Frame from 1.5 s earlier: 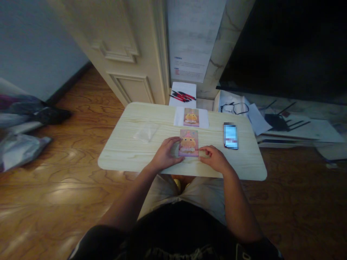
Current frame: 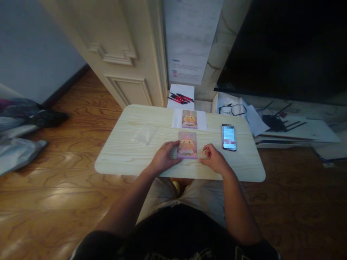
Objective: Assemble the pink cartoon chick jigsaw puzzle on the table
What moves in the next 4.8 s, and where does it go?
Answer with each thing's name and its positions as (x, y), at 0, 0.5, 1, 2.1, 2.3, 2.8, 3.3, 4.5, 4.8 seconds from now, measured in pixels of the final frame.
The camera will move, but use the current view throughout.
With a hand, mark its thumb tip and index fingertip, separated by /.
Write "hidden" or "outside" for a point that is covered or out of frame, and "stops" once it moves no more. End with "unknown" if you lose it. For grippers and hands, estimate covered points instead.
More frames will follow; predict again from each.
left hand: (181, 158)/(180, 143) (180, 158)/(180, 142) (179, 158)/(180, 141) (180, 158)/(181, 142) (180, 158)/(181, 142) (180, 158)/(181, 143) (183, 170)/(188, 159) (177, 159)/(181, 145) (177, 160)/(181, 145)

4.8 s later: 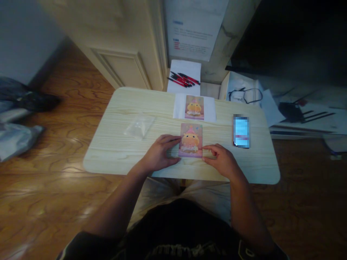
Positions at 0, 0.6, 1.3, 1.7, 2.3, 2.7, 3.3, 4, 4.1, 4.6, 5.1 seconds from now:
left hand: (179, 158)/(184, 141) (179, 157)/(184, 141) (180, 158)/(185, 143) (180, 160)/(187, 147) (182, 169)/(190, 158) (181, 169)/(190, 158) (179, 162)/(181, 159) (180, 163)/(184, 158) stops

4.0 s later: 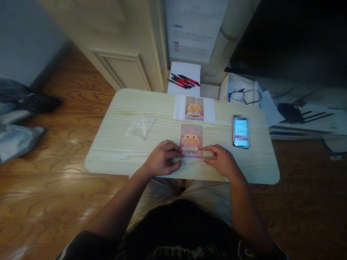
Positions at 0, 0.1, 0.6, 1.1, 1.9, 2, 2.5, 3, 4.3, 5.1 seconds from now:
left hand: (180, 163)/(184, 159) (180, 163)/(184, 160) (180, 163)/(183, 160) (180, 164)/(184, 158) (181, 169)/(191, 158) (181, 170)/(192, 158) stops
right hand: (205, 158)/(203, 150) (205, 158)/(203, 150) (205, 158)/(203, 150) (205, 158)/(203, 150) (204, 157)/(203, 149) (204, 155)/(204, 148) (197, 154)/(194, 152) (198, 152)/(198, 152) (196, 150)/(195, 152) (192, 154)/(189, 151)

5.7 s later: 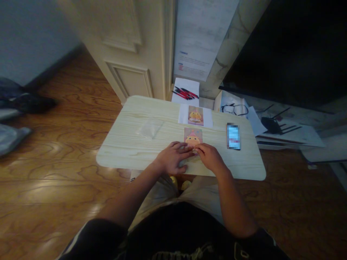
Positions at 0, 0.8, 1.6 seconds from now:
small pink jigsaw piece: (196, 150) (202, 149) (213, 146)

